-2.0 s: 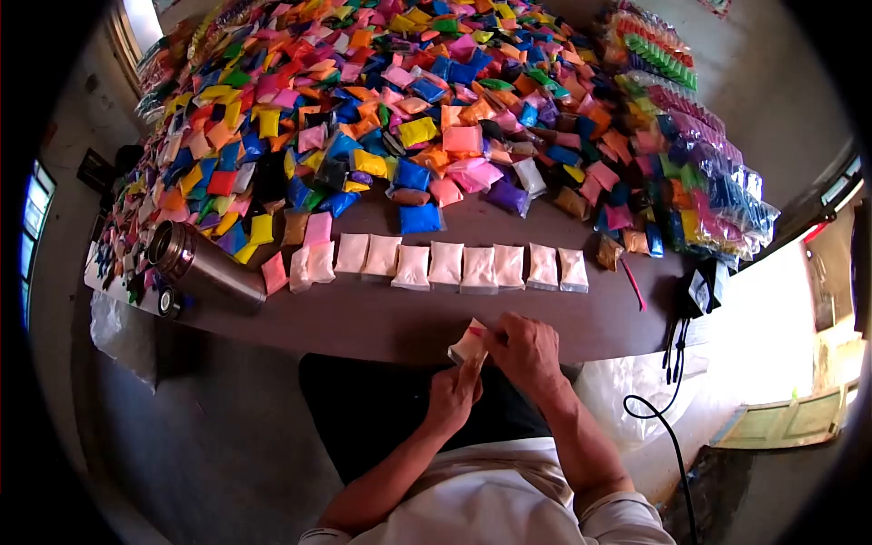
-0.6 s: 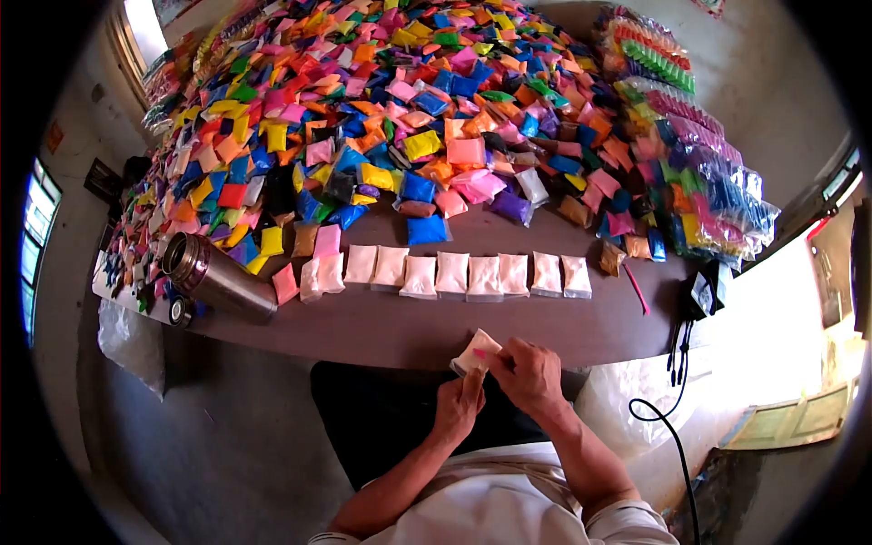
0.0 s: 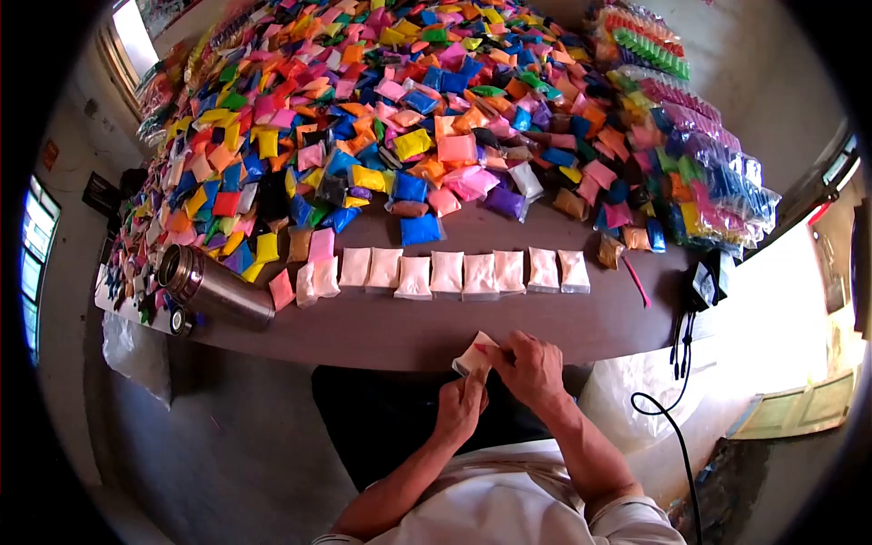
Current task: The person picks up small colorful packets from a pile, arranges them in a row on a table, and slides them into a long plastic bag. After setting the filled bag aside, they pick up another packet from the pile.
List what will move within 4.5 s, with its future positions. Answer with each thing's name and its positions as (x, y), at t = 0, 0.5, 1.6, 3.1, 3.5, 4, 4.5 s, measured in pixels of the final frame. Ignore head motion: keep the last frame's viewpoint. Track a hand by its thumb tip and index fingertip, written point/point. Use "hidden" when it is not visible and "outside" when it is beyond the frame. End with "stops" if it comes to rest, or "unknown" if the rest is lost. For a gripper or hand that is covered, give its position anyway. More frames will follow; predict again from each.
pink plastic tool: (484, 349) (487, 344) (482, 338) (493, 334) (477, 336) (479, 355) (472, 354)
left hand: (478, 365)/(478, 399) (479, 368)/(478, 385) (499, 374)/(495, 398) (481, 363)/(497, 380) (484, 356)/(485, 390) (482, 359)/(479, 391) (485, 365)/(483, 390)
right hand: (489, 348)/(509, 350) (490, 347)/(508, 346) (489, 338)/(498, 334) (498, 334)/(509, 333) (480, 333)/(501, 334) (489, 349)/(502, 349) (484, 353)/(496, 348)

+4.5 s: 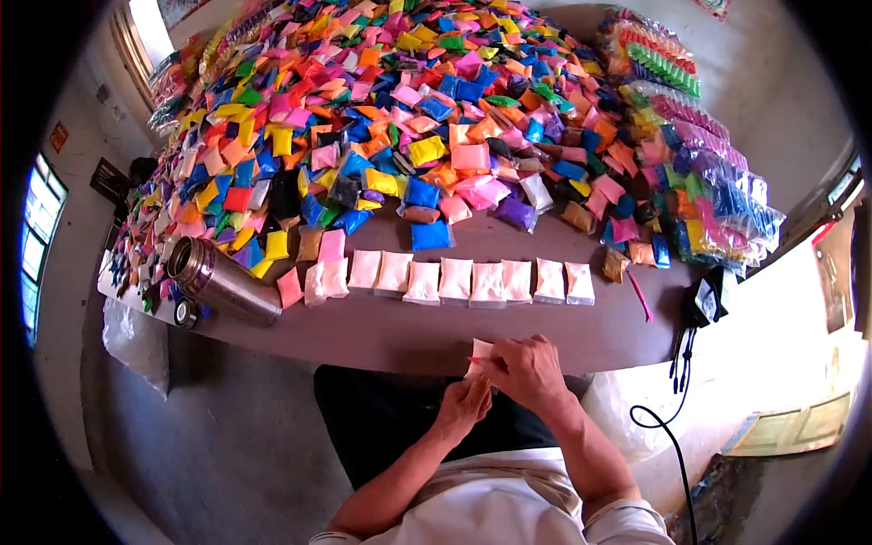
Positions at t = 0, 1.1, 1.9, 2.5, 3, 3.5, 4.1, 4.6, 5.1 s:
pink plastic tool: (477, 360) (490, 361) (507, 338) (511, 344) (479, 356) (488, 337) (481, 339) (482, 358) (507, 354)
right hand: (489, 359)/(501, 355) (504, 353)/(518, 358) (502, 348)/(506, 342) (501, 350)/(515, 343) (490, 356)/(502, 354) (500, 337)/(511, 342) (495, 337)/(504, 341) (497, 354)/(509, 358) (515, 358)/(527, 363)

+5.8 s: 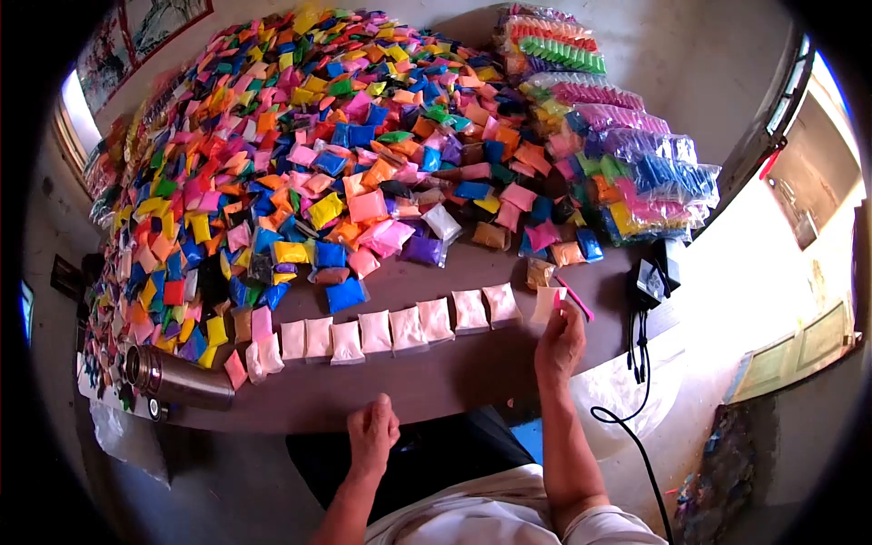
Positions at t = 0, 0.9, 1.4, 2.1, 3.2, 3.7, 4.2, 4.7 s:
pale peach packet: (548, 305) (536, 297) (529, 291) (529, 299) stops
pink plastic tool: (557, 301) (549, 278) (506, 292) (389, 326) (319, 338) (277, 343) (264, 343) (245, 357)
left hand: (383, 392)/(388, 427) (327, 381)/(338, 406) (343, 384)/(342, 409) (347, 387)/(344, 411) (351, 391)/(346, 411) (357, 395)/(355, 403) (368, 398)/(365, 400) (368, 401)/(362, 396)
right hand: (558, 307)/(562, 300) (551, 287)/(554, 282) (487, 299)/(505, 286) (384, 328)/(382, 308) (322, 344)/(322, 334) (268, 352)/(272, 336) (259, 354)/(272, 336) (247, 367)/(248, 343)

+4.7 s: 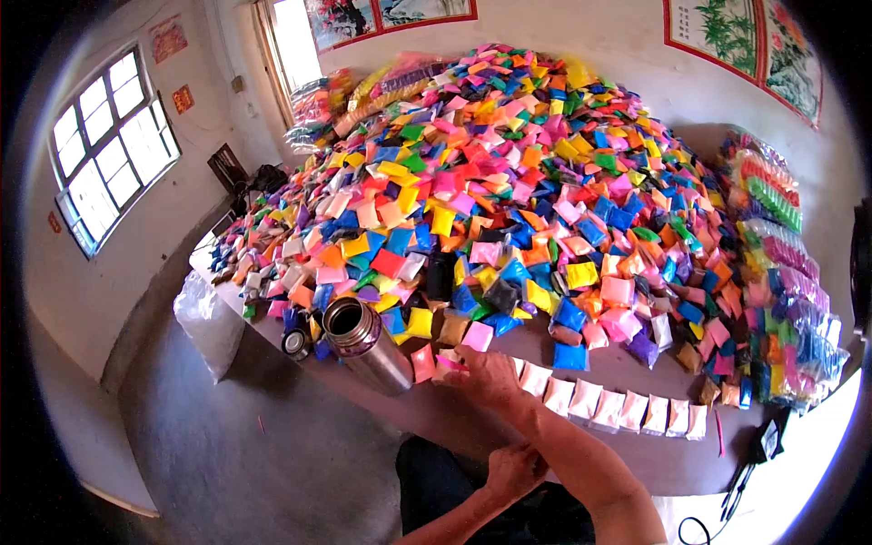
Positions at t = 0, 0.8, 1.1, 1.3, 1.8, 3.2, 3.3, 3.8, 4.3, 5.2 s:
pink plastic tool: (451, 364) (494, 250) (446, 227) (435, 222) hidden (529, 291) (551, 350) (586, 474) (609, 474) (607, 455)
pale peach packet: hidden hidden hidden hidden hidden (492, 285) (515, 342) (567, 458) (583, 481) (581, 480)
left hand: (547, 453)/(543, 447) (552, 447)/(537, 457) (551, 449)/(536, 457) (548, 456)/(538, 457) (547, 450)/(530, 460) (536, 442)/(526, 454) (532, 437)/(524, 451) (567, 466)/(567, 476) (584, 486)/(579, 500) (582, 485)/(570, 505)
right hand: (449, 374)/(459, 353) (482, 251)/(481, 250) (445, 234)/(442, 224) (440, 224)/(434, 210) (463, 198)/(468, 195) (514, 296)/(510, 314) (535, 355)/(529, 372) (577, 476)/(565, 484) (618, 476)/(617, 471) (615, 455)/(622, 460)

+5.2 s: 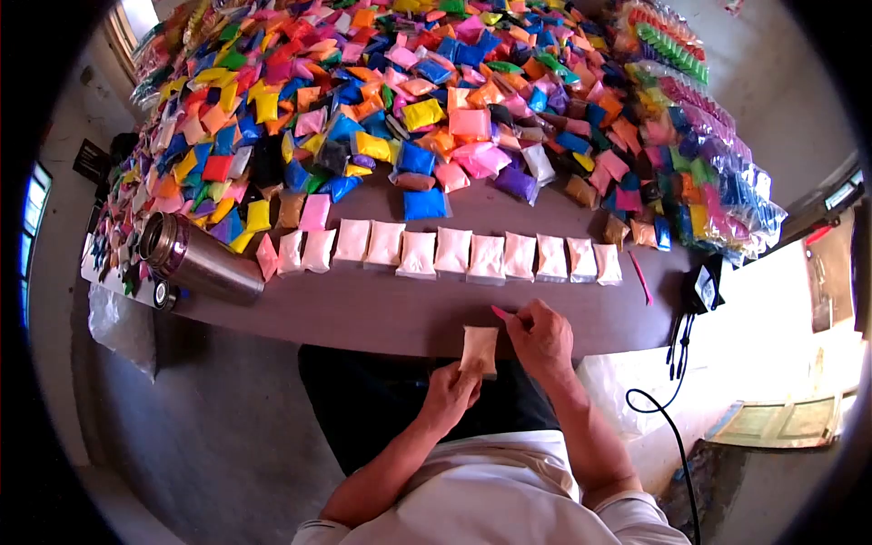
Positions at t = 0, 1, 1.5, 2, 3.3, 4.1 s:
pink plastic tool: (501, 315) (485, 322) (499, 316) (483, 335) (489, 327) (483, 321)
right hand: (511, 313)/(522, 318) (491, 322)/(506, 324) (510, 320)/(521, 323) (473, 341)/(501, 333) (498, 325)/(511, 334) (494, 321)/(508, 329)

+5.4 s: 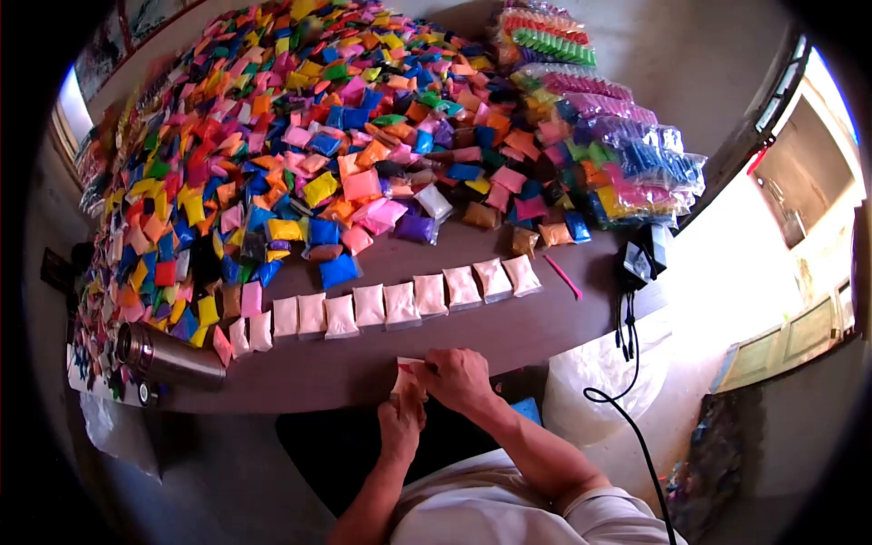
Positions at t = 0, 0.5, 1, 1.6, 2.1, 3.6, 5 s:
pink plastic tool: (407, 368) (514, 311) (598, 263) stops
pale peach packet: (409, 377) (420, 379) (426, 351) (493, 309) (546, 268) (531, 275) (531, 275)
left hand: (411, 379)/(420, 405) (414, 380)/(424, 415) (419, 355)/(429, 393) (439, 375)/(440, 396) (314, 341)/(323, 371) (339, 354)/(336, 377) (343, 361)/(339, 375)
right hand: (417, 363)/(433, 367) (522, 323)/(525, 316) (578, 285)/(591, 270) (503, 315)/(506, 304) (558, 272)/(561, 260) (417, 295)/(421, 279) (286, 319)/(279, 303)

